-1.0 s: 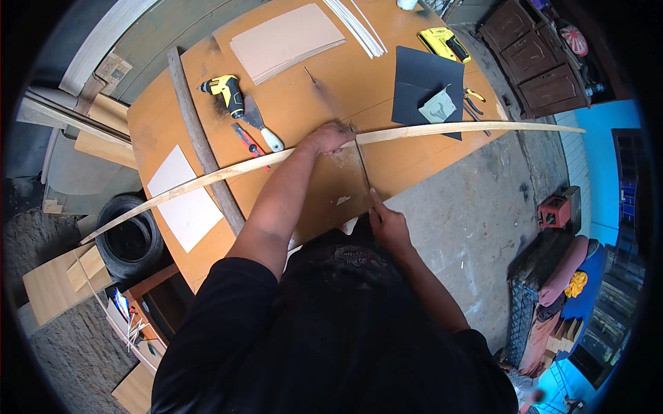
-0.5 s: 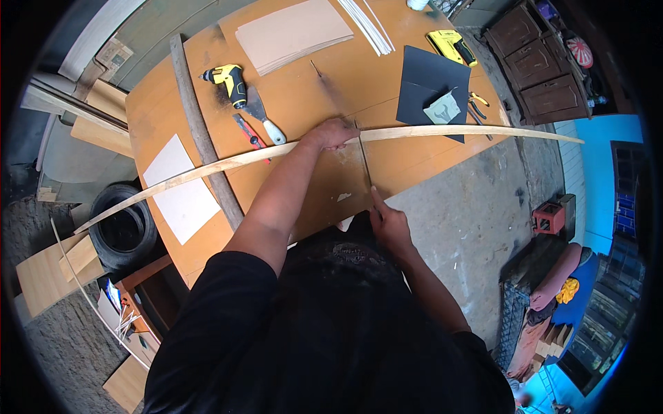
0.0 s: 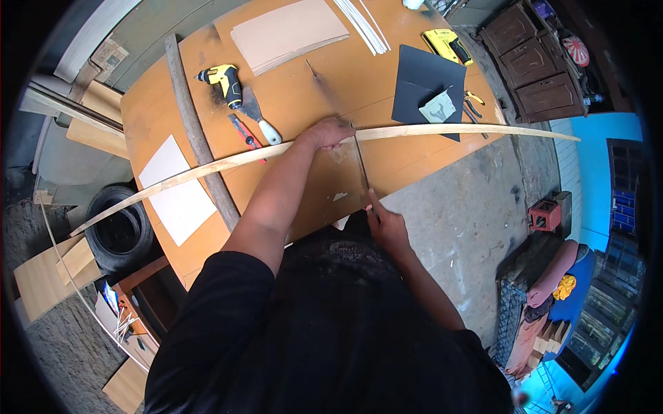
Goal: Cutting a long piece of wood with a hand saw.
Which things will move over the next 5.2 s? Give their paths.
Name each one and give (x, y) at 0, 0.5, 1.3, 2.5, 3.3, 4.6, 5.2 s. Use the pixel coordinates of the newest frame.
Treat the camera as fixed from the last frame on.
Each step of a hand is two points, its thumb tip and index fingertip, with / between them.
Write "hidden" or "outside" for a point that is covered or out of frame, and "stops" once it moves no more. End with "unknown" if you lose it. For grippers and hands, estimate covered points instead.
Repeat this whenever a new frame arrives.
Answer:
hand saw: (366, 178) (366, 180) (368, 184) (373, 178) (367, 183) (360, 163) (364, 178)
left hand: (355, 132)/(341, 143) (354, 130)/(342, 141) (355, 130)/(343, 142) (343, 146)/(344, 138) (348, 134)/(338, 142) (344, 146)/(340, 135) (347, 143)/(336, 136)
right hand: (369, 214)/(371, 192) (370, 214)/(371, 191) (371, 218)/(373, 195) (374, 215)/(380, 189) (370, 217)/(373, 193) (362, 197)/(365, 176) (367, 212)/(370, 190)

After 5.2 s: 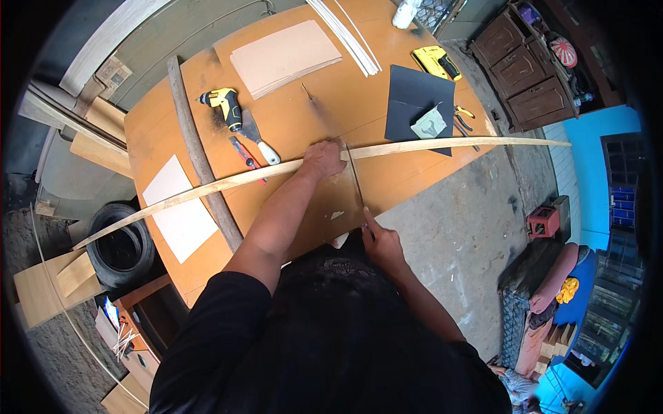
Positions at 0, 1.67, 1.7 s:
hand saw: (360, 197) (359, 180) (359, 180)
right hand: (364, 229)/(366, 207) (364, 212)/(365, 190) (363, 211)/(364, 189)

